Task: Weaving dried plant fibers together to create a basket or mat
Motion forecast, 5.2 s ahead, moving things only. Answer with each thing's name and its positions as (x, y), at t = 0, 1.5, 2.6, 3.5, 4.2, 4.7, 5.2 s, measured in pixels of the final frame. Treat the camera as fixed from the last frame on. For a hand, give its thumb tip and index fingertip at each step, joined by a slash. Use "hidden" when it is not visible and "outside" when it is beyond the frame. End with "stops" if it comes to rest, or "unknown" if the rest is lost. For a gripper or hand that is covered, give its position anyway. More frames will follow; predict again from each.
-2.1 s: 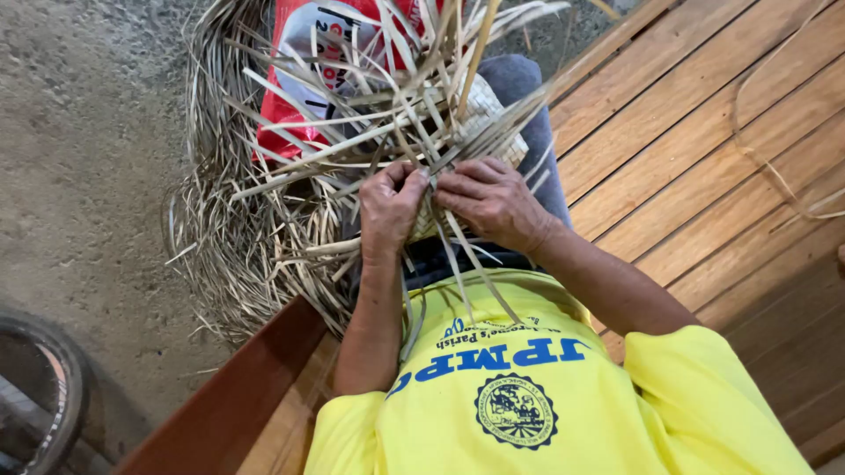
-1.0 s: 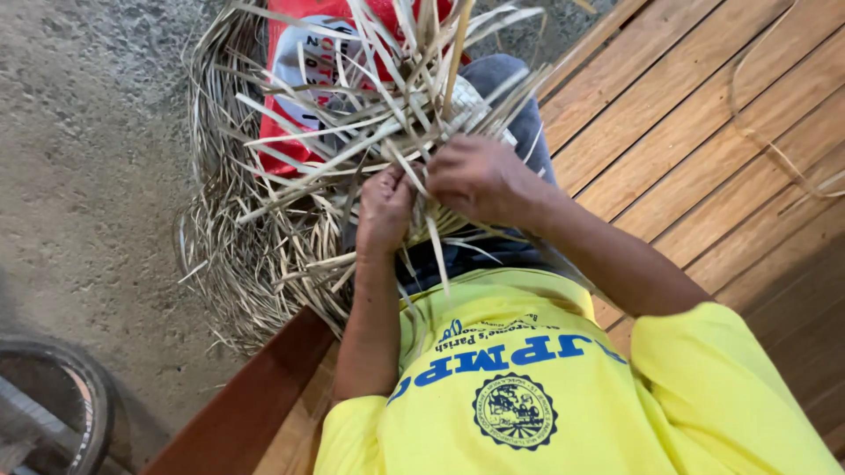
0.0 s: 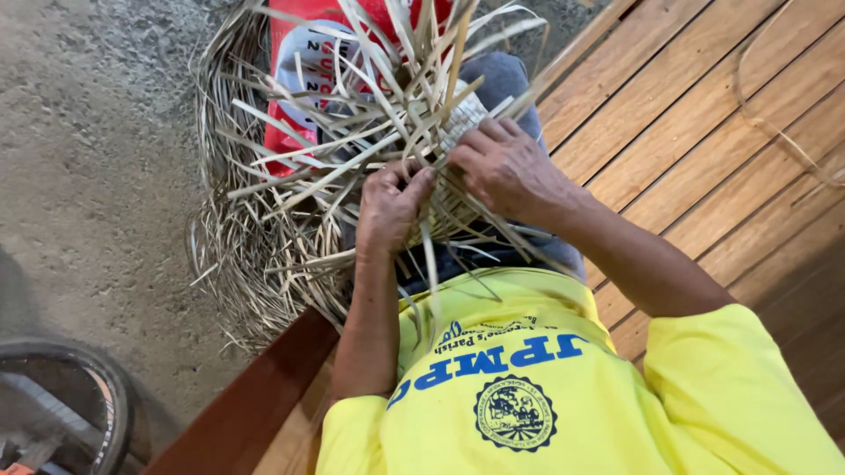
left hand: (433, 173)/(432, 183) (428, 169)/(434, 176) (438, 181)/(437, 195) (429, 176)/(418, 204) (440, 177)/(431, 177) (458, 196)/(435, 192) (446, 173)/(419, 155)
right hand: (460, 173)/(462, 160) (443, 179)/(441, 178) (454, 196)/(477, 199) (437, 174)/(433, 161) (459, 195)/(448, 188) (444, 198)/(461, 169) (460, 168)/(468, 151)

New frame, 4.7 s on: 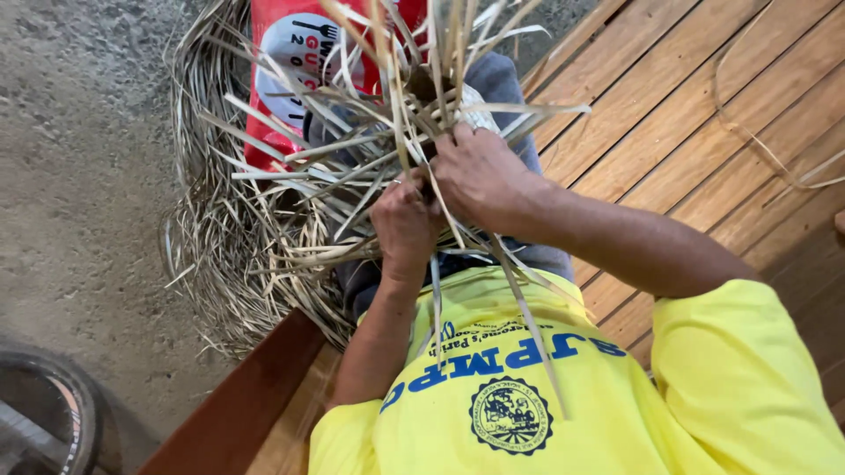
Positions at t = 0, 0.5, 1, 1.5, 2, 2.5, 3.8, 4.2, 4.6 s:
left hand: (453, 194)/(431, 191) (442, 171)/(415, 153) (437, 174)/(425, 179) (407, 177)/(418, 180) (155, 274)/(130, 257) (397, 188)/(378, 188) (400, 208)/(396, 202) (398, 196)/(396, 195) (400, 196)/(400, 193)
right hand: (438, 197)/(456, 169) (455, 167)/(462, 150) (513, 107)/(500, 132) (384, 209)/(409, 227) (422, 173)/(425, 167) (411, 175)/(423, 171) (391, 187)/(403, 180) (421, 178)/(443, 181) (406, 199)/(411, 189)

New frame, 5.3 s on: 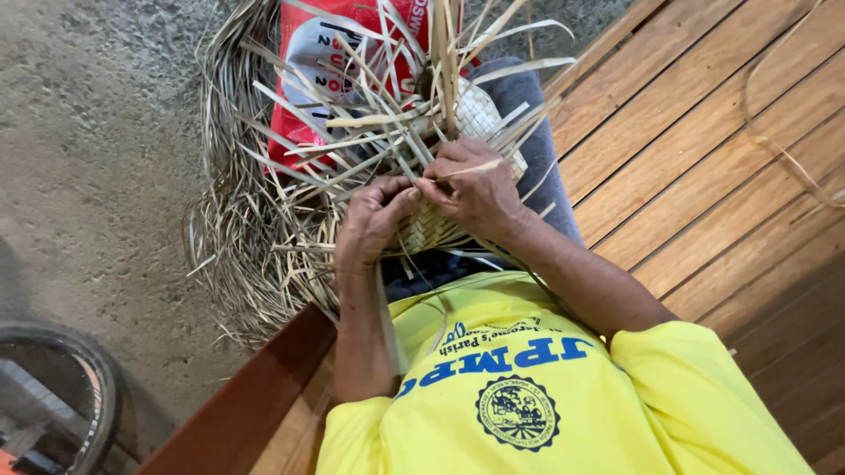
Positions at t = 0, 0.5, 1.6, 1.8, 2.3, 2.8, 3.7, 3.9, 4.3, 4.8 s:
right hand: (420, 178)/(430, 181) (470, 126)/(485, 127) (417, 197)/(432, 194) (433, 210)/(429, 211) (438, 200)/(426, 188) (418, 188)/(420, 172) (432, 191)/(432, 191) (441, 224)/(431, 219) (427, 178)/(430, 169) (437, 179)/(429, 183)

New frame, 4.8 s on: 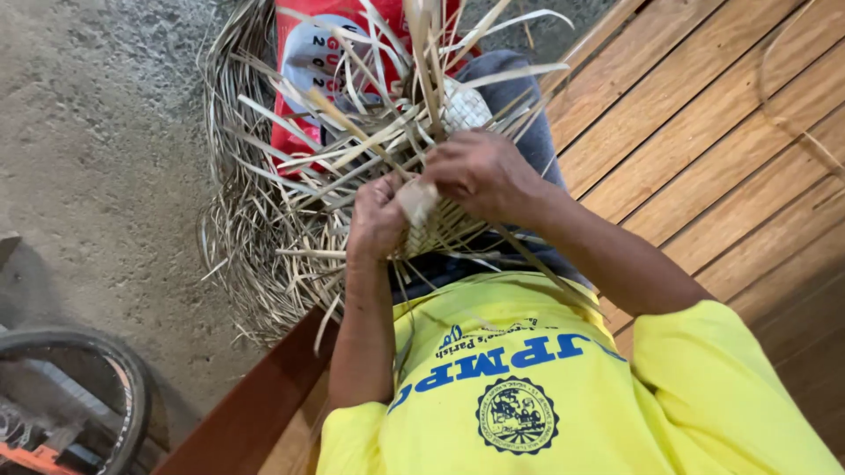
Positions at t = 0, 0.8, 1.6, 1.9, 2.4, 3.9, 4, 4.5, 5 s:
left hand: (422, 187)/(417, 205) (426, 183)/(428, 190) (438, 178)/(433, 179) (433, 182)/(435, 191) (435, 178)/(437, 179) (442, 171)/(441, 183) (443, 172)/(443, 178) (445, 181)/(432, 184) (457, 166)/(431, 155)
right hand: (433, 179)/(425, 182) (455, 192)/(442, 175) (464, 194)/(444, 188) (451, 176)/(430, 159) (452, 188)/(476, 183) (454, 191)/(452, 190) (460, 205)/(458, 201) (455, 165)/(454, 169) (475, 176)/(482, 165)

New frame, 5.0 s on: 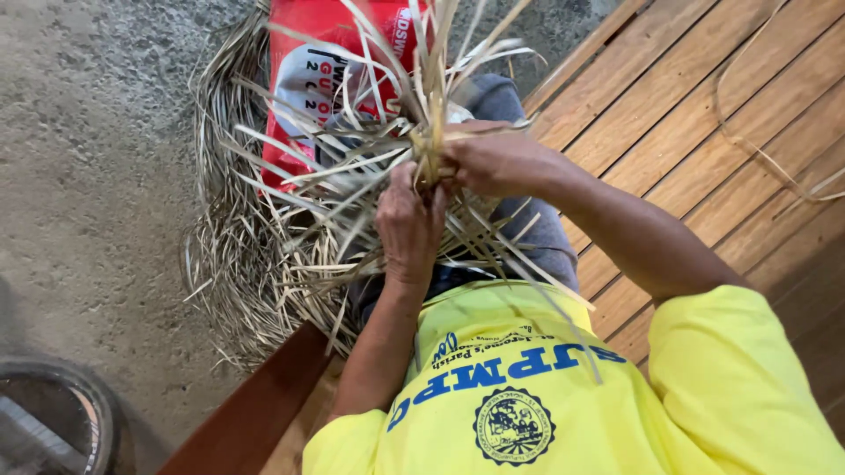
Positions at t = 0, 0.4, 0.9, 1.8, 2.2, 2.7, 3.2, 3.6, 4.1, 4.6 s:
left hand: (445, 179)/(420, 168) (443, 178)/(393, 174) (421, 201)/(412, 197) (392, 210)/(400, 208) (401, 217)/(398, 213) (402, 205)/(402, 205) (408, 204)/(413, 203) (400, 207)/(401, 210) (403, 205)/(402, 203) (398, 203)/(410, 201)
right hand: (462, 188)/(468, 178) (519, 109)/(532, 94) (422, 186)/(419, 173) (400, 208)/(402, 205) (400, 188)/(416, 185) (426, 210)/(418, 189) (411, 193)/(419, 189) (452, 138)/(460, 132) (409, 194)/(415, 189) (412, 213)/(414, 210)

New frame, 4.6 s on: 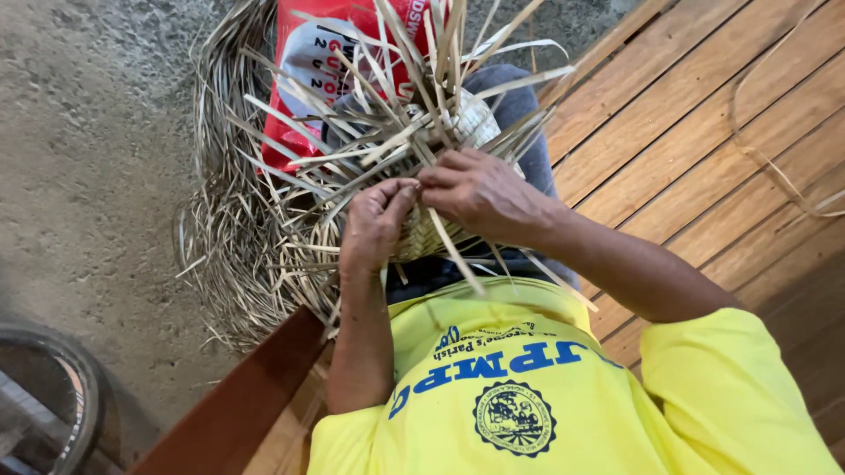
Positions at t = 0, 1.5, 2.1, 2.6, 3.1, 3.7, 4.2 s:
left hand: (411, 193)/(423, 191) (428, 187)/(431, 191) (426, 178)/(428, 176) (425, 180)/(430, 201) (429, 180)/(428, 192) (435, 183)/(436, 194) (441, 179)/(442, 186)
right hand: (426, 204)/(428, 201) (440, 206)/(433, 200) (433, 179)/(430, 173) (452, 195)/(445, 200) (469, 190)/(452, 174) (445, 181)/(432, 160) (477, 189)/(485, 194)

